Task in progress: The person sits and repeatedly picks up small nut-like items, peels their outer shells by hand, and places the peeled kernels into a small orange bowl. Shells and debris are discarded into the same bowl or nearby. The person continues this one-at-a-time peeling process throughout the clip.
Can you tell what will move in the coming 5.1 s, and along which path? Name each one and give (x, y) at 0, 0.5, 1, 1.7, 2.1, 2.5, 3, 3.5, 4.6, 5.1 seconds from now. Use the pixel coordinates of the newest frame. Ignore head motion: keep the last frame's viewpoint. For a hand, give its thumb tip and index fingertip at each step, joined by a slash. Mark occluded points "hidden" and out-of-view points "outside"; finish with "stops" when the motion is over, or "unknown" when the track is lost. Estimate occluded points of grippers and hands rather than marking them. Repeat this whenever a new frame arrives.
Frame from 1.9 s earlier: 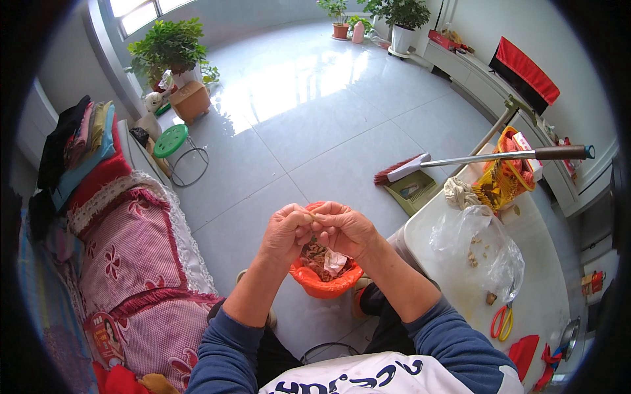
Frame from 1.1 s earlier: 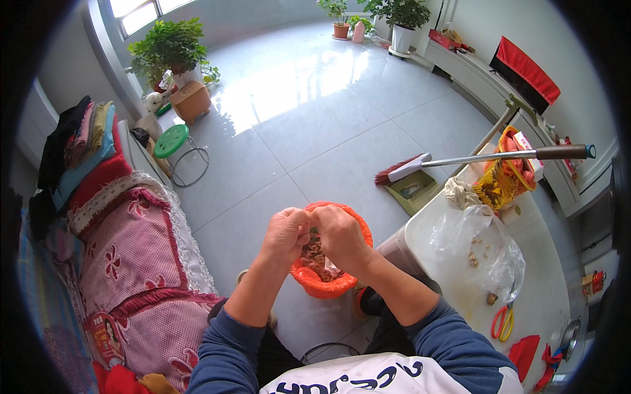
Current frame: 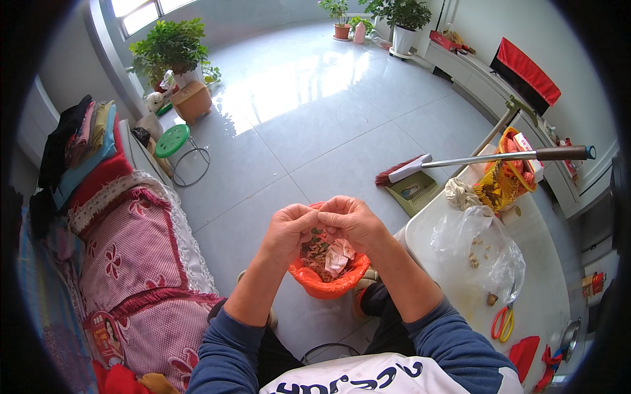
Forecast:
peanut: hidden hidden (314, 218) (320, 210) (325, 205) (328, 201) (451, 346) hidden hidden hidden
left hand: (315, 211)/(315, 215) (316, 210)/(317, 214) (312, 217)/(310, 217) (314, 220)/(314, 221) (315, 215)/(313, 219) (317, 216)/(312, 219) (328, 219)/(319, 222) (325, 218)/(320, 223) (289, 195)/(322, 202) (314, 207)/(318, 210)
right hand: (322, 212)/(319, 213) (322, 211)/(323, 213) (316, 219)/(318, 219) (321, 218)/(323, 224) (321, 217)/(324, 221) (331, 199)/(334, 199) (432, 351)/(445, 330) (436, 355)/(449, 336) (325, 230)/(318, 223) (321, 212)/(319, 212)

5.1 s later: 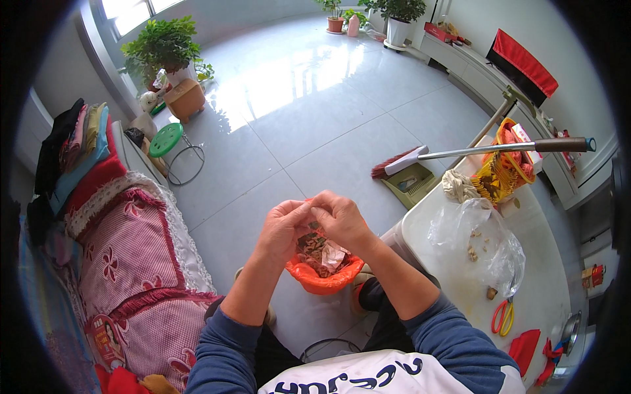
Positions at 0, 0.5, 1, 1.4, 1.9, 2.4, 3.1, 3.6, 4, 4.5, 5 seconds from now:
peanut: (310, 202) (310, 206) (308, 219) (305, 212) (302, 213) (310, 213) (312, 212) (323, 208) (336, 203) hidden hidden
left hand: (306, 203)/(311, 205) (306, 207)/(308, 209) (304, 215)/(298, 218) (302, 211)/(296, 216) (301, 213)/(295, 215) (302, 211)/(299, 213) (308, 209)/(308, 213) (308, 210)/(308, 215) (311, 214)/(311, 213) (317, 219)/(321, 216) (317, 219)/(321, 216)
right hand: (314, 207)/(312, 208) (315, 205)/(314, 206) (312, 214)/(308, 215) (309, 211)/(302, 213) (312, 218)/(306, 213) (318, 208)/(320, 205) (315, 212)/(314, 213) (314, 207)/(317, 207) (344, 203)/(350, 198) (468, 377)/(503, 363) (530, 353)/(567, 321)

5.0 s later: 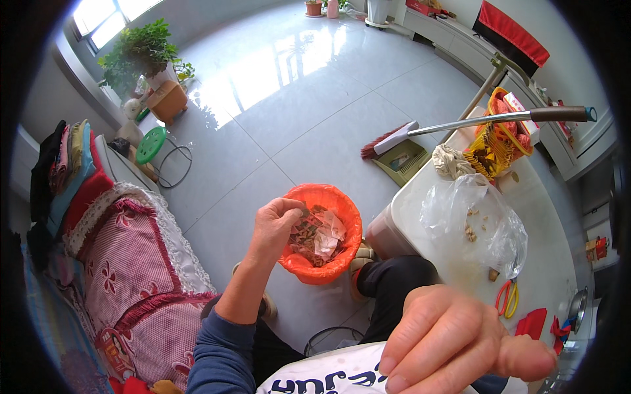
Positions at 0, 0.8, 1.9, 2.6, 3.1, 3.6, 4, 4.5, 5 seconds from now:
clear plastic bag: (473, 225) (473, 225) (473, 225) (489, 209) (467, 219) (461, 207) (465, 213) stops
left hand: (298, 210)/(302, 207) (244, 183)/(281, 175) (213, 262)/(217, 264) (223, 262)/(225, 262) (229, 264)/(231, 266) (231, 264)/(233, 266) (233, 264)/(235, 265) (235, 264)/(237, 265) (240, 266)/(241, 267)

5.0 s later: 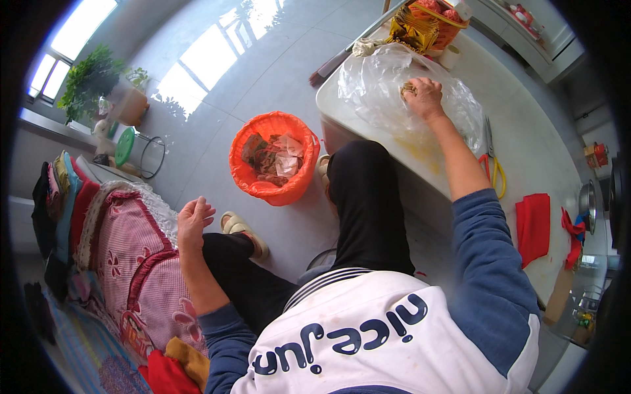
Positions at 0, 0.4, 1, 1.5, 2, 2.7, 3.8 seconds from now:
handful of peanuts: (408, 90) (404, 93) hidden hidden (431, 82) hidden hidden
right hand: (408, 91)/(410, 83) (398, 95)/(400, 85) (397, 89)/(404, 84) (397, 83)/(403, 86) (426, 70)/(430, 77) (417, 95)/(424, 103) (414, 103)/(420, 109)

